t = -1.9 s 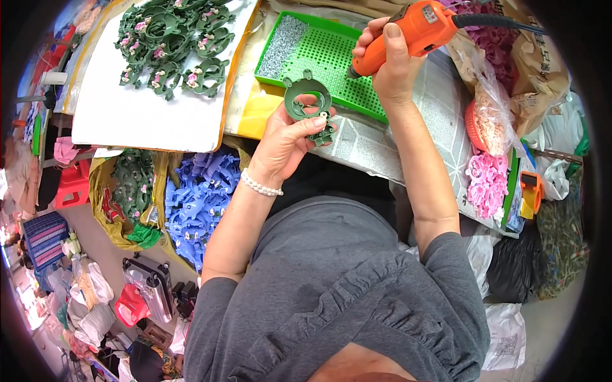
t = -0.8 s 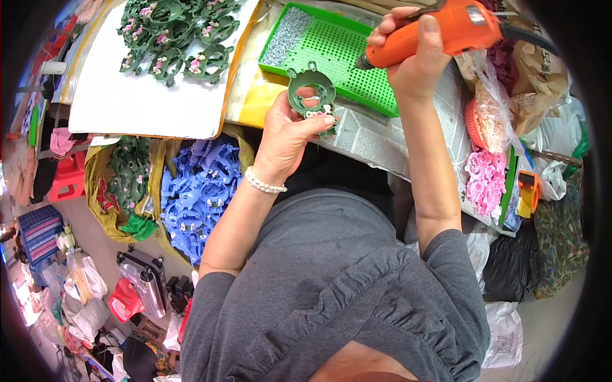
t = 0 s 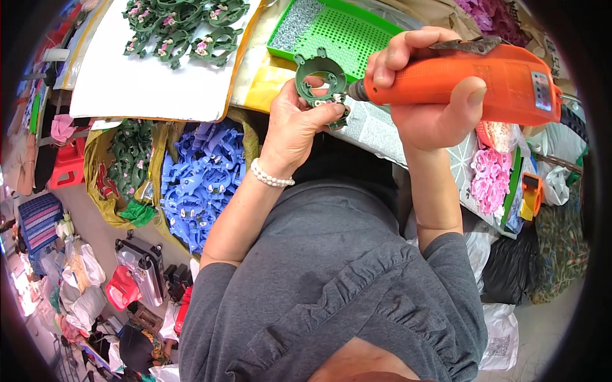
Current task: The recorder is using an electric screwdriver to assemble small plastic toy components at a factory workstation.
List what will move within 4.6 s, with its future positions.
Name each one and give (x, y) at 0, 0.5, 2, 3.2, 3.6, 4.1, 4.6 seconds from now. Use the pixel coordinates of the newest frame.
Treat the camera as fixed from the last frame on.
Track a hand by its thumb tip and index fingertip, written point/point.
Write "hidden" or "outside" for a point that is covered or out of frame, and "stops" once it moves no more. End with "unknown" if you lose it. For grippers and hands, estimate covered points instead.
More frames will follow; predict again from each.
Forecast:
orange electric screwdriver: (459, 82) (453, 96) (445, 37) (442, 105) (481, 93) (472, 88) (461, 72)
dark green ring-shaped plastic toy part: (323, 86) (326, 92) (323, 86) (337, 93) (322, 87) (241, 87) hidden
left hand: (341, 106)/(322, 84) (346, 112)/(329, 89) (338, 105)/(325, 80) (362, 110)/(339, 84) (343, 111)/(331, 78) (258, 105)/(230, 72) (112, 150)/(89, 164)
right hand: (504, 108)/(419, 35) (479, 123)/(403, 60) (443, 28)/(413, 15) (486, 148)/(401, 66) (543, 142)/(474, 47) (508, 104)/(454, 47) (475, 72)/(432, 41)

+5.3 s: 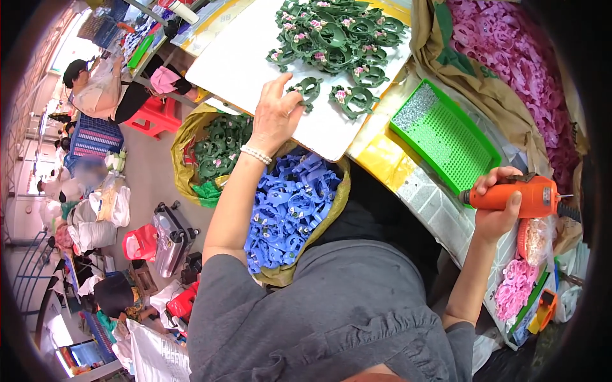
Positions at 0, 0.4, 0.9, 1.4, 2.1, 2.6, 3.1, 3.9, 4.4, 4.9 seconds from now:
orange electric screwdriver: (514, 197) (521, 190) (508, 148) (505, 147) (505, 148) (504, 148) (510, 152) (505, 189) (496, 198) (522, 180)
dark green ring-shaped plastic toy part: (305, 92) (308, 99) (306, 99) (316, 110) (411, 173) (420, 171) stops
left hand: (300, 107)/(299, 100) (301, 113)/(296, 84) (293, 106)/(292, 97) (304, 117)/(311, 98) (415, 185)/(416, 169) (427, 181)/(425, 165) (428, 185)/(426, 164) (429, 185)/(427, 165) (428, 189)/(427, 166) (425, 190)/(425, 164)
right hand: (519, 195)/(503, 171) (521, 187)/(507, 160) (499, 137)/(491, 129) (496, 136)/(488, 128) (497, 135)/(488, 128) (495, 135)/(487, 130) (505, 141)/(493, 130) (513, 192)/(488, 154) (492, 196)/(473, 164) (526, 181)/(505, 146)

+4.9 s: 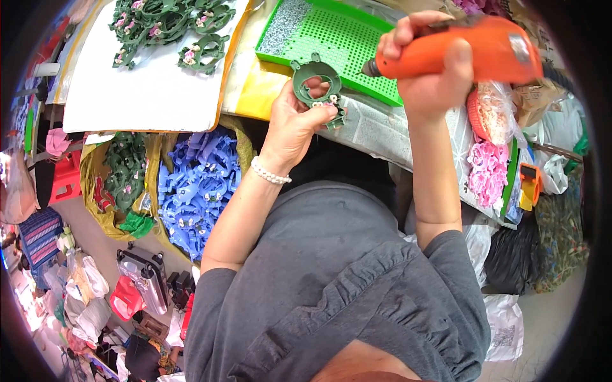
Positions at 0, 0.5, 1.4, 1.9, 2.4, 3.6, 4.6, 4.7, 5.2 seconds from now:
orange electric screwdriver: (457, 53) (417, 24) (462, 71) (432, 90) (415, 90) (454, 93) (415, 8) stops
dark green ring-shaped plastic toy part: (318, 89) (324, 91) (330, 93) (330, 94) (324, 91) hidden hidden hidden hidden
dark green ring-shaped plastic toy part: (202, 54) (202, 54) (202, 54) (202, 54) (202, 54) (202, 54) (260, 87) (268, 92) (313, 90)
left hand: (332, 108)/(321, 79) (337, 111)/(326, 81) (340, 112)/(329, 81) (346, 113)/(329, 84) (344, 108)/(328, 82) (145, 110)/(126, 106) (259, 87)/(259, 72) (274, 92)/(274, 79) (324, 110)/(318, 81)
right hand: (465, 51)/(415, 18) (403, 9)/(396, 5) (499, 84)/(431, 22) (462, 108)/(390, 49) (423, 98)/(368, 60) (469, 99)/(417, 57) outside outside outside

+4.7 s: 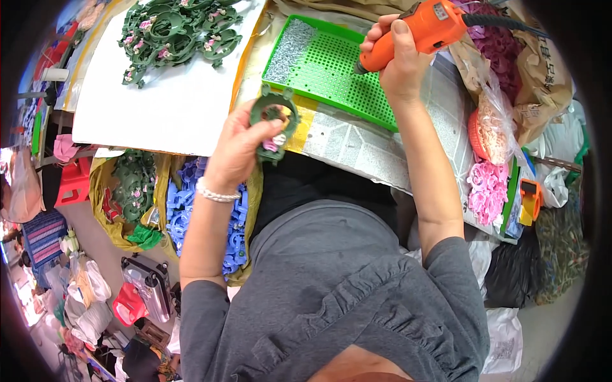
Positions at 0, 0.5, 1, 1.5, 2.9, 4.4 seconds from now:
orange electric screwdriver: (414, 34) (413, 36) (412, 37) (451, 87) (451, 88) (411, 42)
dark green ring-shaped plastic toy part: (274, 120) (316, 118) (319, 116) (321, 115) (311, 117) (320, 115)
left hand: (279, 120)/(279, 106) (327, 138)/(322, 108) (334, 135)/(326, 106) (338, 136)/(325, 107) (325, 138)/(320, 102) (337, 134)/(326, 103)
right hand: (397, 24)/(387, 19) (394, 23)/(384, 22) (394, 23)/(381, 24) (478, 95)/(413, 47) (473, 89)/(418, 51) (396, 24)/(395, 23)

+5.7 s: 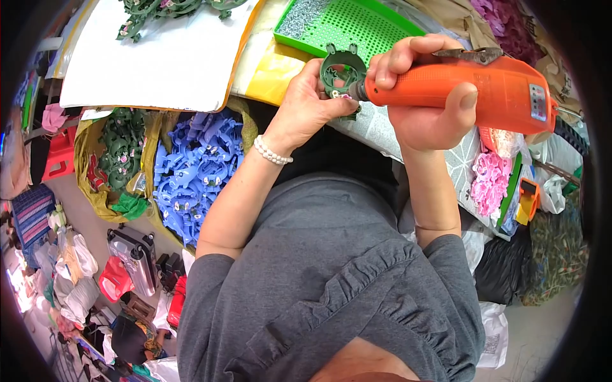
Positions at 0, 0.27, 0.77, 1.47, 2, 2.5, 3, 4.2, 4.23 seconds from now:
orange electric screwdriver: (459, 90) (449, 86) (441, 95) (462, 40) (458, 63) (520, 155) (510, 72) (510, 107) (511, 109)
dark green ring-shaped plastic toy part: (342, 78) (342, 78) (341, 79) (319, 85) (336, 100) (336, 99) (324, 87) (326, 93) (326, 94)
left hand: (359, 103)/(347, 71) (359, 102)/(346, 72) (362, 102)/(347, 73) (305, 94)/(333, 59) (310, 101)/(349, 78) (352, 124)/(338, 84) (339, 110)/(331, 72) (339, 115)/(332, 80) (339, 115)/(333, 80)
right hand: (487, 108)/(427, 44) (473, 101)/(416, 44) (442, 101)/(394, 53) (455, 19)/(451, 11) (472, 37)/(469, 26) (541, 172)/(483, 79) (524, 115)/(458, 24) (551, 141)/(479, 50) (549, 143)/(481, 53)

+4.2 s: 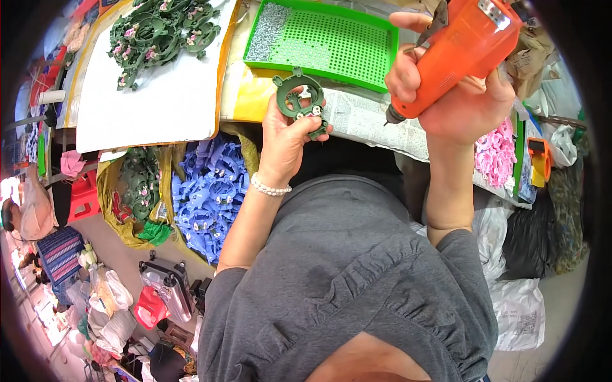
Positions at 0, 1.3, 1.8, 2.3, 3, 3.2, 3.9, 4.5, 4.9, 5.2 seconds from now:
orange electric screwdriver: (455, 53) (434, 40) (471, 109) (453, 104) (439, 100) (439, 99) (446, 92) (448, 63) (425, 41) (418, 33)
dark green ring-shaped plastic toy part: (301, 101) (308, 101) (322, 96) (321, 99) (323, 103) (322, 103) (323, 104) (317, 108) (307, 105) (298, 99)
left hand: (316, 117)/(305, 87) (328, 116)/(312, 88) (344, 117)/(322, 86) (343, 120)/(326, 93) (345, 120)/(325, 97) (345, 120)/(326, 96) (347, 125)/(332, 97) (337, 130)/(322, 96) (324, 121)/(319, 89) (313, 113)/(311, 85)
right hand: (512, 70)/(406, 13) (404, 46)/(395, 31) (517, 156)/(421, 43) (492, 156)/(398, 47) (409, 118)/(358, 54) (408, 117)/(355, 56) (441, 110)/(376, 47) (451, 66)/(412, 27) (408, 31)/(412, 8) (402, 22)/(417, 3)

